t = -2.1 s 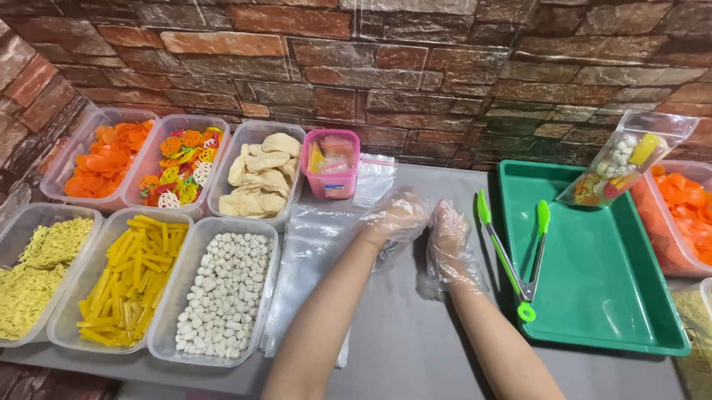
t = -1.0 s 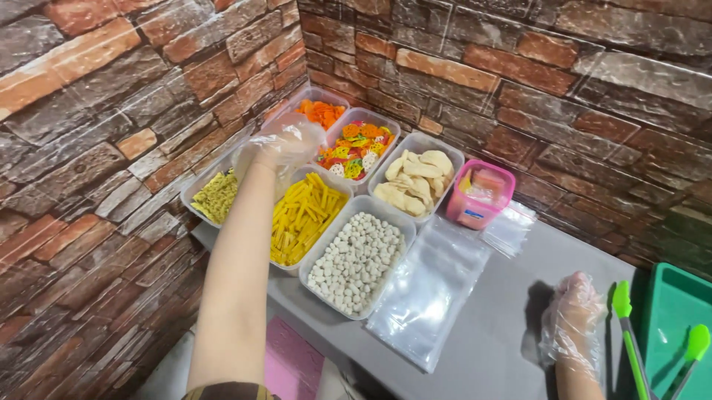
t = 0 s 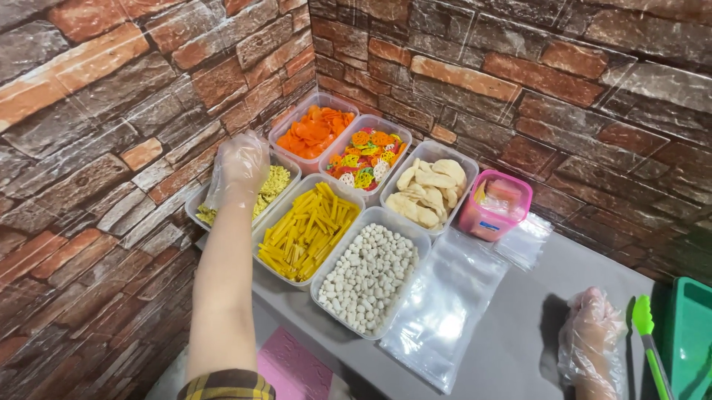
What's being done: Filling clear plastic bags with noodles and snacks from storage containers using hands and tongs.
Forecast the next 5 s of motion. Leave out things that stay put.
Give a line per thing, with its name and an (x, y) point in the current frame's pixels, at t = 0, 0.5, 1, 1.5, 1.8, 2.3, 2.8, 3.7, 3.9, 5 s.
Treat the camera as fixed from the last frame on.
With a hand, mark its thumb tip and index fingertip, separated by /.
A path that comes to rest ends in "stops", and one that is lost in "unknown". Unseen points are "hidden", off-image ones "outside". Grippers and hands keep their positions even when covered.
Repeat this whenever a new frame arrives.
clear plastic container of dried noodles: (263, 191) (253, 187) (246, 173) (314, 129) (433, 143) (642, 216) (654, 306) (621, 322) (628, 323) outside
dried yellow noodle block: (274, 181) (271, 170) (262, 151) (329, 110) (439, 120) (606, 190) (621, 281) (592, 293) (594, 296) (599, 294)
left hand: (256, 149)/(251, 153) (241, 146)/(246, 131) (234, 115)/(247, 107) (294, 63)/(291, 77) (398, 79)/(395, 85) (574, 138)/(557, 156) (599, 238)/(579, 227) (562, 263)/(558, 247) (570, 262)/(561, 252) (548, 194)/(535, 200)
right hand: (590, 297)/(572, 311) (584, 301)/(570, 310) (579, 299)/(570, 311) (584, 297)/(570, 308) (588, 298)/(573, 309) (627, 287)/(605, 304) (681, 294)/(681, 274) (649, 308)/(645, 282) (650, 309)/(644, 280) (533, 284)/(532, 280)

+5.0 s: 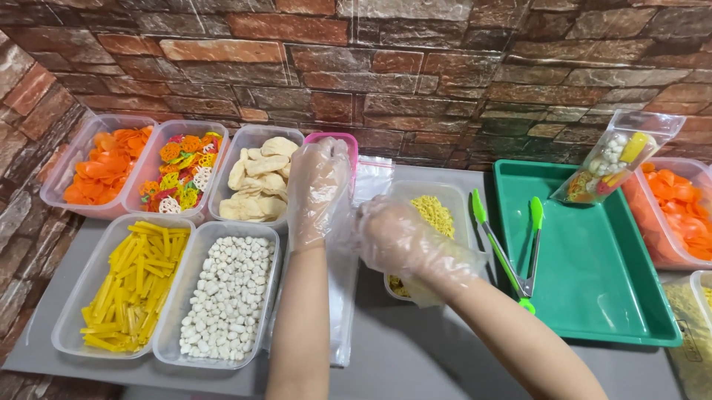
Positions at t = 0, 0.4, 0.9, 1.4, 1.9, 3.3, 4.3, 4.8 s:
clear plastic zip bag: (339, 283) (335, 277) (335, 273) (351, 227) (395, 167) (381, 175) (375, 174) (375, 177)
left hand: (345, 147)/(343, 155) (329, 153)/(328, 160) (329, 152)/(331, 161) (373, 131)/(372, 140) (424, 183)/(425, 196) (427, 191)/(408, 212) (424, 199)/(408, 218) (428, 205)/(408, 227)
right hand: (369, 236)/(370, 232) (345, 240)/(346, 244) (349, 242)/(354, 238) (362, 215)/(363, 205) (432, 191)/(429, 172) (428, 208)/(424, 191) (421, 213)/(415, 193) (422, 204)/(416, 188)

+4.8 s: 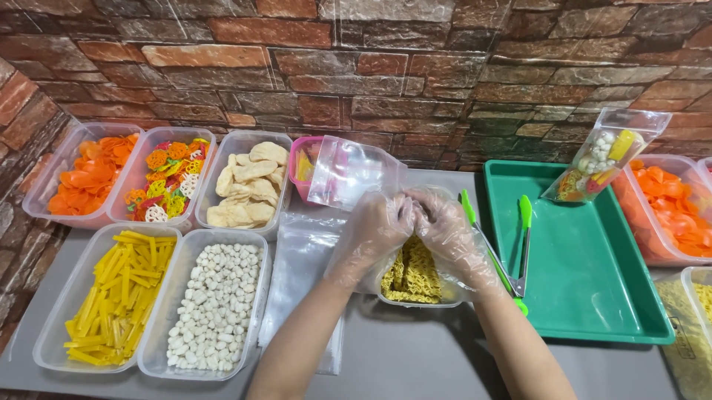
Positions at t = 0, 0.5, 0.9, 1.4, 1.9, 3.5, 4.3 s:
clear plastic zip bag: (362, 180) (374, 175) (385, 186) (401, 156) (393, 181) (379, 202) (374, 209)
left hand: (415, 208)/(396, 230) (406, 226)/(397, 237) (415, 236)/(406, 244) (362, 166)/(319, 152) (330, 152)/(330, 162) (353, 193)/(391, 176) (417, 249)/(403, 205)
right hand: (409, 206)/(402, 191) (404, 210)/(406, 194) (404, 215)/(411, 180) (432, 197)/(429, 172) (426, 212)/(413, 189) (399, 231)/(400, 196) (405, 233)/(403, 215)

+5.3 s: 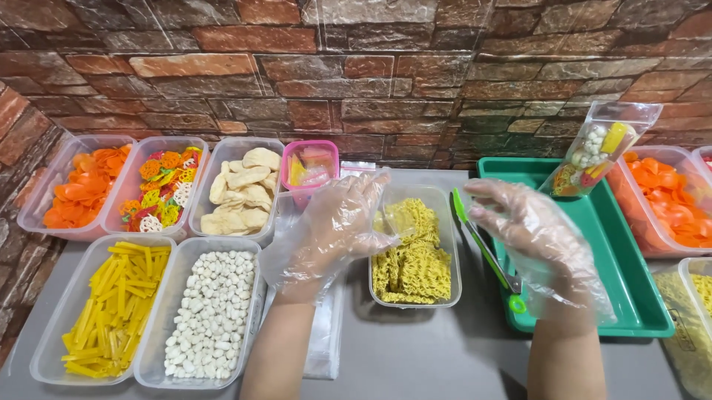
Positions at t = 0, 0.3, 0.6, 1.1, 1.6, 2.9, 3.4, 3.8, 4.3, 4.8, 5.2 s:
clear plastic zip bag: (339, 222) (340, 223) (340, 223) (340, 224) (340, 222) (339, 219) (337, 219) (337, 221) (335, 232) stops
green-tipped metal tongs: (489, 251) (489, 251) (487, 246) (495, 212) (503, 228) (494, 215) (486, 216) (498, 202) hidden hidden hidden
dried yellow noodle block: (412, 220) (412, 220) (412, 220) (412, 220) (412, 220) (412, 220) (406, 217) (426, 211) (406, 222) (406, 235) (406, 228)
left hand: (327, 192)/(366, 173) (299, 192)/(370, 175) (299, 192)/(367, 174) (302, 191)/(363, 173) (312, 191)/(361, 172) (296, 188)/(348, 168) (287, 187)/(343, 165) (297, 179)/(357, 166) (367, 252)/(368, 184) (375, 272)/(384, 196) (382, 266)/(384, 194)
right hand: (469, 216)/(466, 191) (475, 224)/(502, 179) (459, 237)/(498, 179) (471, 216)/(527, 159) (477, 244)/(469, 213) (451, 213)/(455, 217) (459, 213)/(461, 219) (517, 207)/(464, 184) (474, 206)/(442, 194) (486, 218)/(442, 208) (470, 216)/(444, 203)

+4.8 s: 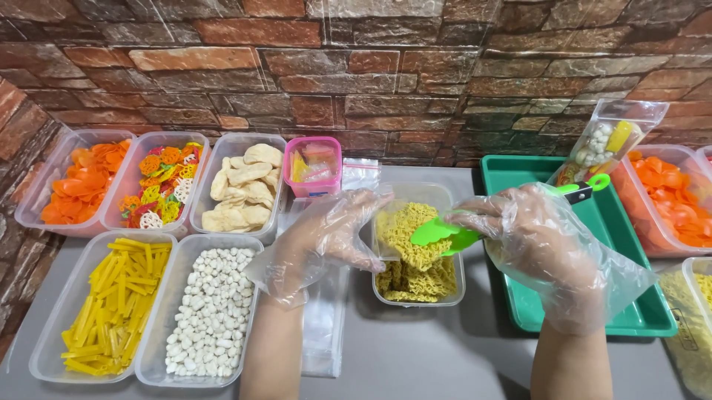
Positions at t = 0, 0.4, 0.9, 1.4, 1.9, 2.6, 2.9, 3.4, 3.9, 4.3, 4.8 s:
green-tipped metal tongs: (512, 213) (511, 206) (511, 190) (500, 191) (489, 196) (490, 201) (502, 204) (505, 189) (508, 186) (502, 190) (496, 195)
dried yellow noodle block: (413, 233) (414, 226) (411, 207) (407, 219) (401, 225) (403, 214) (402, 205) (405, 203) (408, 208) (404, 214) (395, 220)
left hand: (380, 270)/(389, 194) (388, 265)/(389, 192) (385, 279)/(372, 198) (384, 265)/(383, 176) (376, 271)/(384, 185) (381, 276)/(387, 185) (393, 262)/(383, 178) (394, 249)/(373, 161) (379, 248)/(372, 173) (369, 257)/(379, 175) (380, 257)/(378, 181)
right hand: (494, 217)/(449, 206) (478, 214)/(451, 201) (484, 200)/(453, 193) (477, 197)/(450, 198) (469, 208)/(445, 203) (470, 221)/(443, 196) (468, 225)/(455, 199) (483, 193)/(453, 186) (493, 184)/(456, 186) (486, 189)/(451, 192) (472, 196)/(438, 198)

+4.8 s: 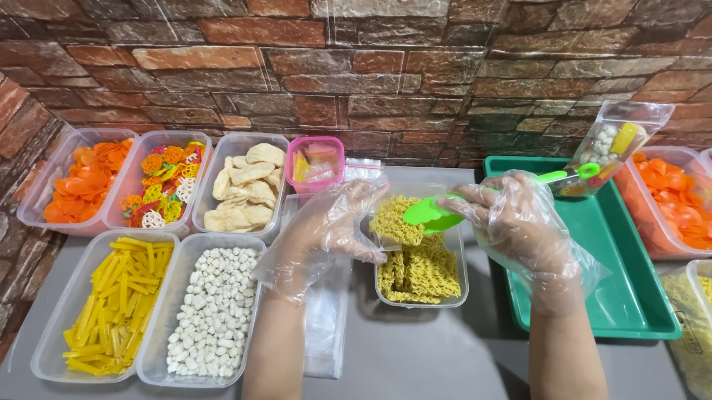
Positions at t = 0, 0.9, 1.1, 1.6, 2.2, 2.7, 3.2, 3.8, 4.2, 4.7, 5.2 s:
clear plastic zip bag: (339, 229) (338, 227) (338, 227) (340, 221) (341, 221) (344, 218) (348, 210) (356, 208) (360, 213) stops
green-tipped metal tongs: (498, 197) (499, 198) (499, 195) (496, 190) (493, 196) (493, 193) (473, 202) (474, 211) (448, 219) (456, 221) (453, 223)
dried yellow noodle block: (397, 221) (387, 214) (388, 215) (390, 211) (391, 211) (393, 215) (390, 216) (361, 213) (340, 211) stops
left hand: (382, 258)/(380, 182) (390, 259)/(392, 177) (390, 260)/(389, 176) (389, 252)/(391, 174) (396, 247)/(390, 174) (401, 252)/(396, 172) (402, 245)/(401, 174) (411, 245)/(406, 186) (420, 234)/(421, 196) (430, 260)/(425, 192) (417, 246)/(430, 197)
right hand: (474, 198)/(440, 199) (471, 216)/(454, 203) (469, 209)/(456, 208) (465, 195)/(441, 193) (468, 208)/(448, 188) (466, 209)/(439, 199) (451, 219)/(434, 189) (463, 234)/(449, 209) (445, 229)/(438, 213) (447, 239)/(454, 208) (453, 241)/(446, 213)

